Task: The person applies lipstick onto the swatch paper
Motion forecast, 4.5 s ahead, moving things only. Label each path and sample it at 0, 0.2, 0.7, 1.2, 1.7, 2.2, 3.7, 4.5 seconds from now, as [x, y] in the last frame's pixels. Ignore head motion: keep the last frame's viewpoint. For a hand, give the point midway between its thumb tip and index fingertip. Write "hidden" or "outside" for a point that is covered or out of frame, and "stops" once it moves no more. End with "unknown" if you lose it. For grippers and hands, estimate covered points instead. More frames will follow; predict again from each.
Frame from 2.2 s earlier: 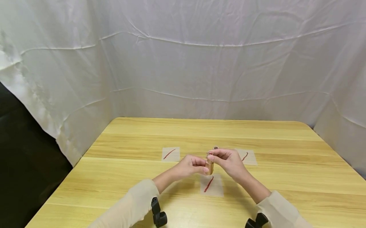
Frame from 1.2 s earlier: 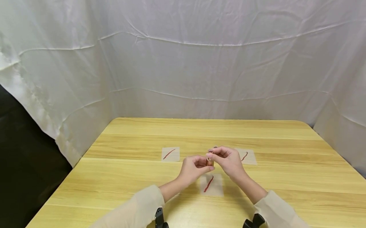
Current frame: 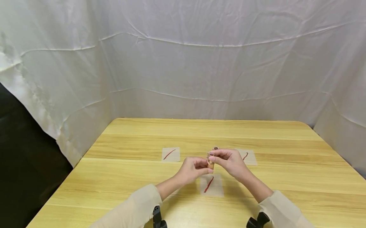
left hand: [214, 169] [214, 169] [212, 168] [210, 167] [209, 168] [210, 169] [210, 169] [206, 168]
right hand: [210, 156] [210, 156] [210, 154] [220, 145] [219, 147] stops

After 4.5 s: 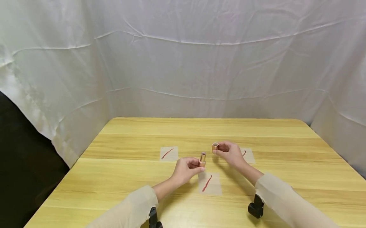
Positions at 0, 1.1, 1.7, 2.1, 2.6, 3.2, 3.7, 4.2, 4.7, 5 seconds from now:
gold lipstick cap: [215, 148] [217, 148] [215, 152] [216, 152] [213, 151] [210, 152] [209, 155] [209, 155] [208, 152] [207, 151]
left hand: [204, 167] [207, 163] [207, 164] [206, 165] [207, 166] [209, 167] [209, 166] [210, 165] [210, 161] [209, 158]
right hand: [216, 149] [219, 150] [215, 154] [215, 152] [213, 150] [210, 150] [207, 153] [207, 151] [209, 150] [209, 148]

